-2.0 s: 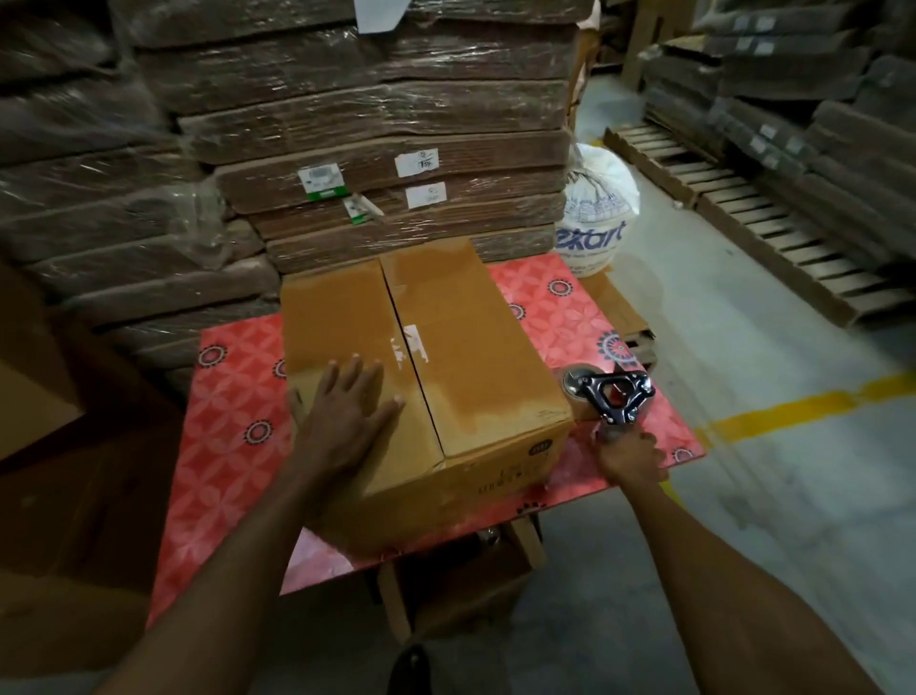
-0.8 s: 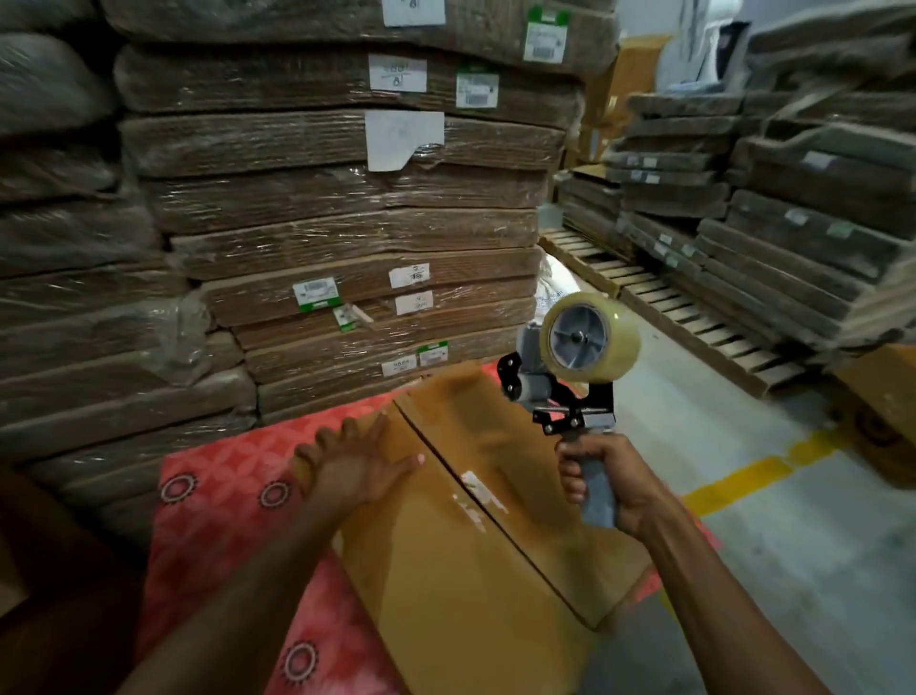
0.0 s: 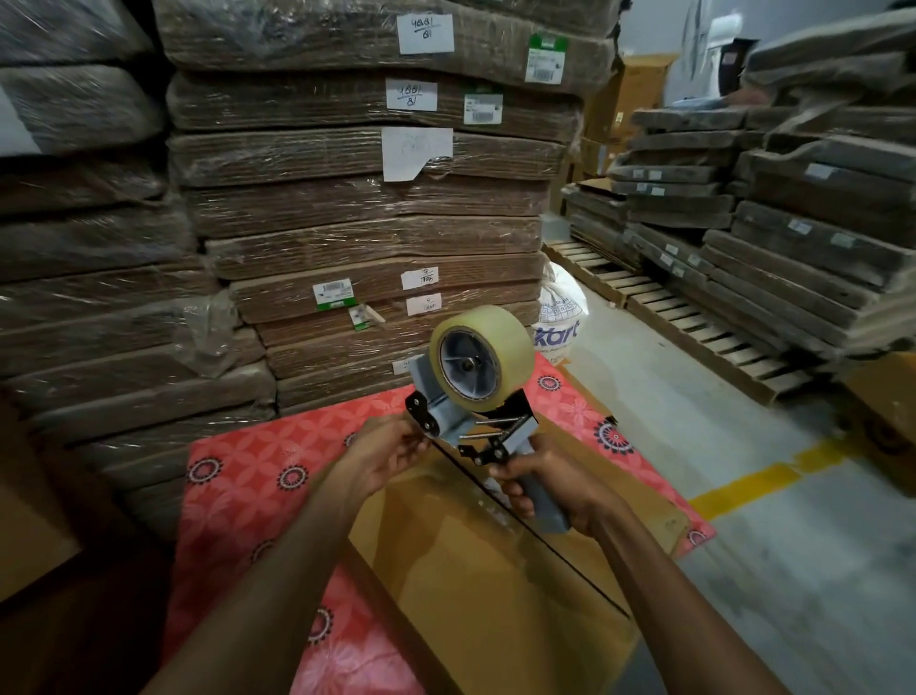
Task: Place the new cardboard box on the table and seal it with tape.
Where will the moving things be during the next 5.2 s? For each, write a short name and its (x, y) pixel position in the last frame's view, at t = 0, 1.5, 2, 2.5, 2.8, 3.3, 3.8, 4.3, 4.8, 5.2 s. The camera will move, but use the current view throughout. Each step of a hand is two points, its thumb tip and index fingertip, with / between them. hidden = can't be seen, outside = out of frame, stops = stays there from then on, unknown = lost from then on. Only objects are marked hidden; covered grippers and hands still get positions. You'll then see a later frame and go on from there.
brown cardboard box: (508, 552) (508, 552) (508, 552) (489, 530) (484, 524) (449, 495) (447, 481) (448, 474) (457, 481) (463, 484)
tape dispenser gun with clear tape: (484, 404) (462, 433) (462, 424) (478, 428) (534, 473) (499, 430) (551, 464) (585, 488) (652, 561) (633, 571)
left hand: (423, 436)/(428, 428) (401, 412)/(395, 418) unknown
right hand: (491, 474)/(512, 475) (487, 504)/(498, 503) (484, 497)/(490, 501) (505, 501)/(510, 506) (562, 564)/(564, 561) (510, 496)/(521, 505) (567, 543)/(588, 564) (610, 573)/(632, 591) (670, 655)/(701, 678) (641, 658)/(661, 676)

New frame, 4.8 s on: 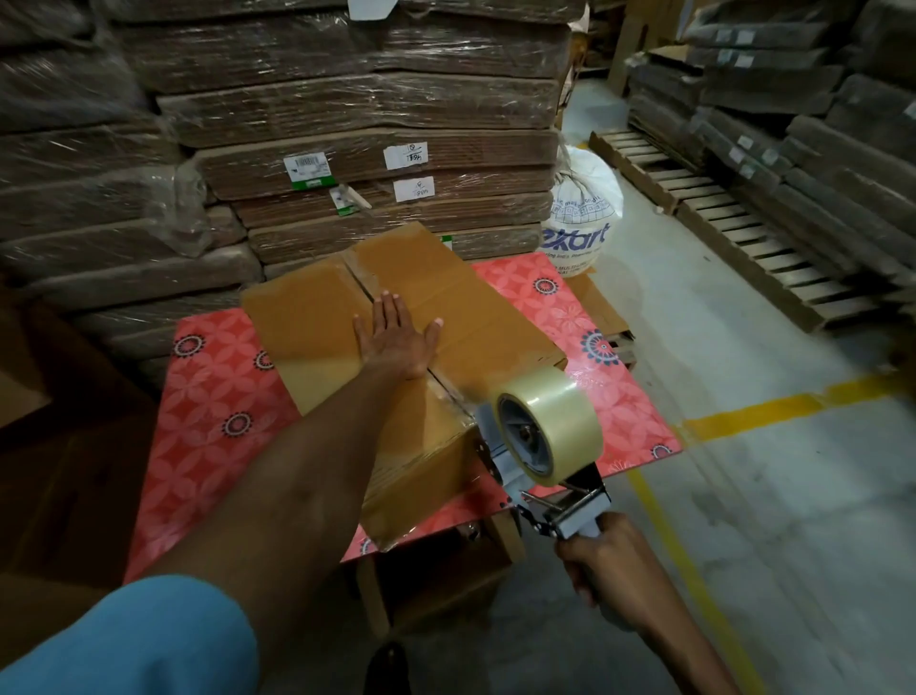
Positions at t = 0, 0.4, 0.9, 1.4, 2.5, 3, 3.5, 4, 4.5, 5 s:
brown cardboard box: (404, 373) (401, 376) (403, 377) (403, 373) (391, 367) (387, 376) (335, 383) (369, 391) (365, 396) (384, 396)
tape dispenser gun with clear tape: (547, 461) (533, 469) (587, 503) (618, 381) (582, 394) (582, 394) (582, 394) (582, 394) (581, 387) (582, 348)
left hand: (439, 320)/(394, 296) (479, 399)/(468, 350) (489, 416)/(471, 360) (473, 437)/(460, 376) (344, 277)/(344, 248) (346, 268)/(346, 247) (250, 307)/(237, 287) (291, 405)/(251, 371) (469, 367)/(465, 326) (478, 370)/(469, 324)
right hand: (561, 548)/(577, 571) (538, 547)/(544, 564) (556, 579)/(564, 579) (594, 437)/(599, 432) (334, 303)/(346, 274) (382, 405)/(406, 363) (397, 418)/(434, 369) (473, 350)/(467, 317) (582, 394)/(589, 405) (576, 402)/(577, 406)

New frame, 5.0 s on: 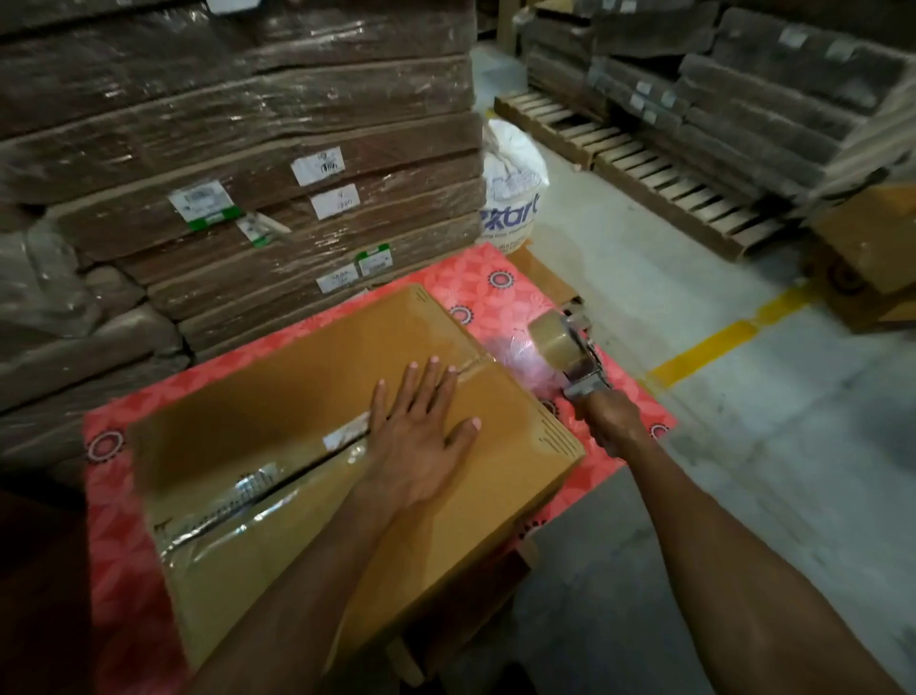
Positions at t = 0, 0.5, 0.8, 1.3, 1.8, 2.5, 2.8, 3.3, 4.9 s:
brown cardboard box: (351, 466) (351, 466) (351, 466) (351, 466) (351, 466) (351, 466) (351, 466) (370, 464) (322, 418)
tape dispenser gun with clear tape: (570, 355) (466, 272) (455, 312) (486, 296) (493, 308) (473, 311) (478, 307) (507, 344) (532, 355)
left hand: (474, 417)/(449, 364) (409, 283)/(445, 329) (409, 346)/(413, 342) (427, 320)/(436, 317) (407, 267)/(410, 278) (413, 287)/(401, 294) (429, 309)/(433, 300) (431, 304)/(433, 306) (466, 340)/(467, 325)
right hand: (577, 414)/(579, 418) (477, 367)/(488, 372) (460, 406)/(474, 411) (479, 373)/(494, 385) (483, 382)/(488, 387) (480, 381)/(486, 392) (486, 377)/(490, 388) (523, 421)/(539, 438) (554, 447)/(565, 450)

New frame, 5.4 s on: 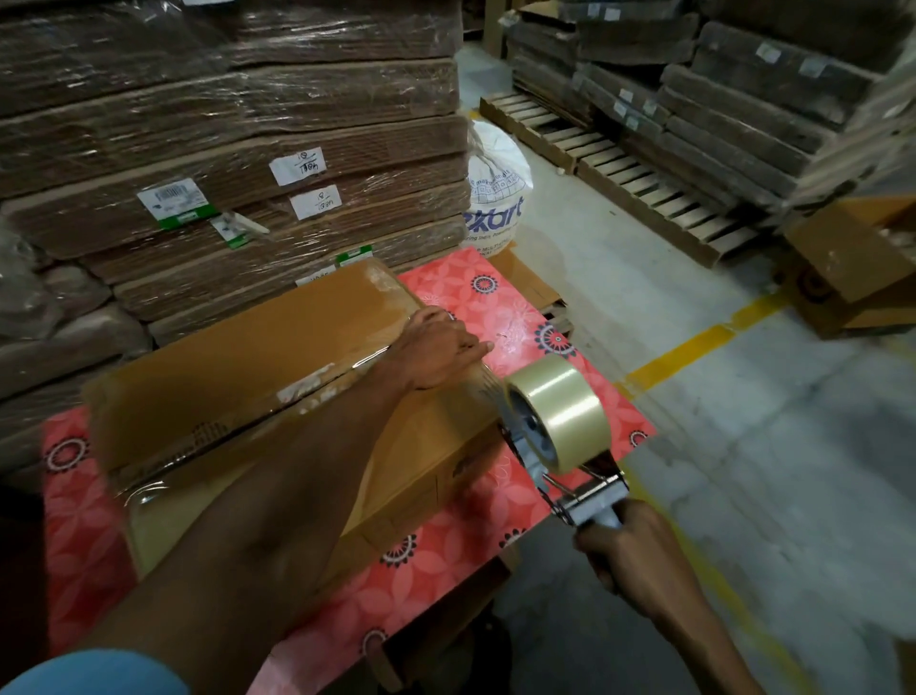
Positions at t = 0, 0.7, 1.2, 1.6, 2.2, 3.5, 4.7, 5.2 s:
brown cardboard box: (293, 426) (294, 421) (302, 429) (302, 429) (302, 429) (302, 429) (303, 448) (253, 440)
tape dispenser gun with clear tape: (561, 447) (583, 485) (550, 385) (547, 401) (560, 402) stops
left hand: (488, 344)/(479, 359) (514, 406)/(510, 386) (526, 414)/(518, 380) (532, 411)/(515, 383) (375, 268)/(374, 251) (398, 301)/(395, 270) (214, 363)/(190, 328) (168, 505)/(140, 502)
right hand: (575, 547)/(598, 564) (565, 591)/(573, 586) (549, 440)/(570, 439) (560, 416)/(580, 406) (377, 297)/(380, 265) (422, 373)/(432, 333) (289, 549)/(385, 479) (367, 385)/(372, 383)

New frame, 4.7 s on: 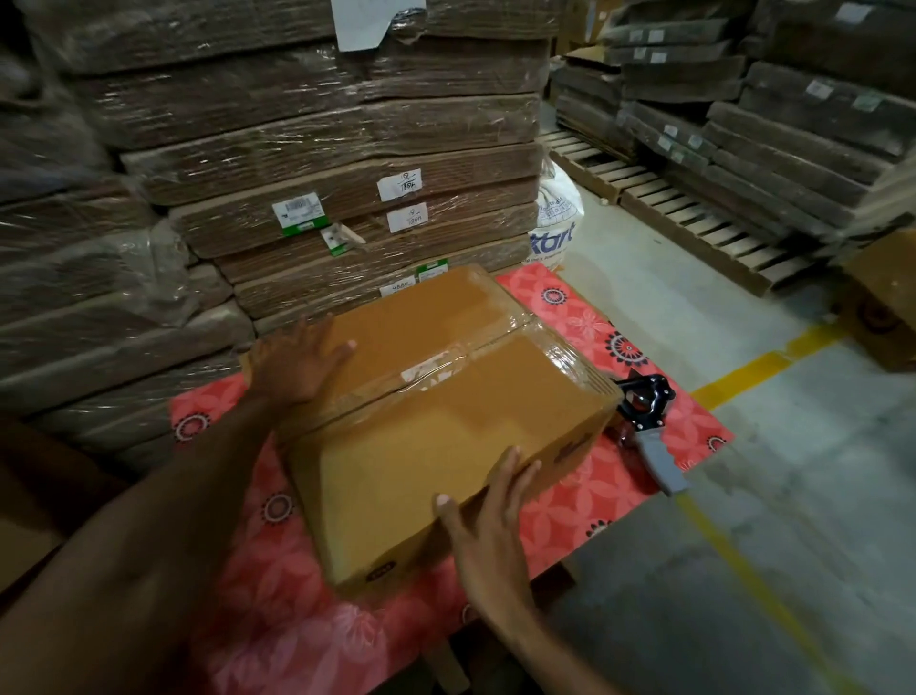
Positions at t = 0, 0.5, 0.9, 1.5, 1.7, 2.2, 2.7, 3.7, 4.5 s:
brown cardboard box: (429, 418) (395, 405) (428, 468) (465, 473) (465, 446) stops
tape dispenser gun with clear tape: (644, 416) (644, 416) (644, 416) (625, 400) (612, 405) (622, 364) (660, 289) (562, 307) (559, 344)
left hand: (354, 342)/(327, 314) (329, 453)/(294, 454) (471, 436)/(453, 408) (549, 424)/(512, 379) (557, 417)/(522, 364) (565, 405)/(530, 353) (573, 280)/(602, 343) (514, 292)/(527, 290) (497, 273)/(495, 278)
right hand: (439, 494)/(518, 441) (489, 365)/(489, 365) (480, 549)/(483, 473) (657, 446)/(648, 409) (641, 447)/(657, 450) (644, 404)/(648, 416) (671, 383)/(662, 378) (603, 337)/(611, 343) (595, 359)/(605, 378)

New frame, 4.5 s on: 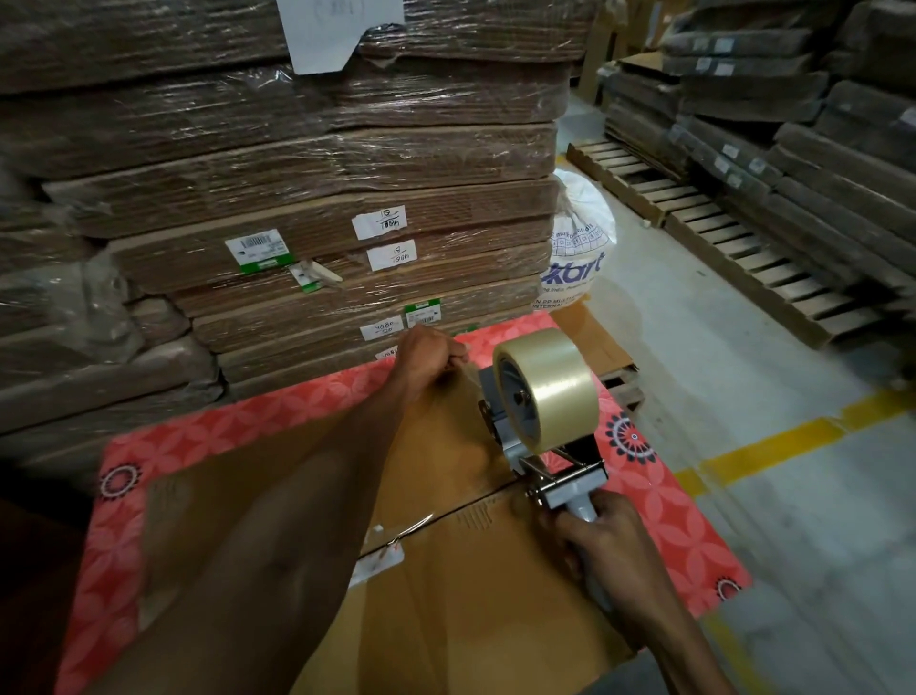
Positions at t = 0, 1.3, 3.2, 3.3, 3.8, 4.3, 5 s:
brown cardboard box: (394, 552) (394, 552) (353, 510) (350, 510) (346, 515) (344, 520) (358, 519)
tape dispenser gun with clear tape: (544, 427) (532, 414) (625, 501) (626, 506) (680, 611) (676, 620) (638, 510)
left hand: (463, 351)/(461, 356) (478, 392)/(475, 370) (535, 442)/(527, 430) (535, 442)/(528, 437) (576, 446)/(557, 448) (593, 520)/(583, 483) (603, 544)/(583, 493)
right hand: (547, 522)/(563, 543) (546, 498)/(555, 519) (638, 623)/(669, 656) (648, 623)/(679, 661) outside outside (623, 552)/(639, 572)

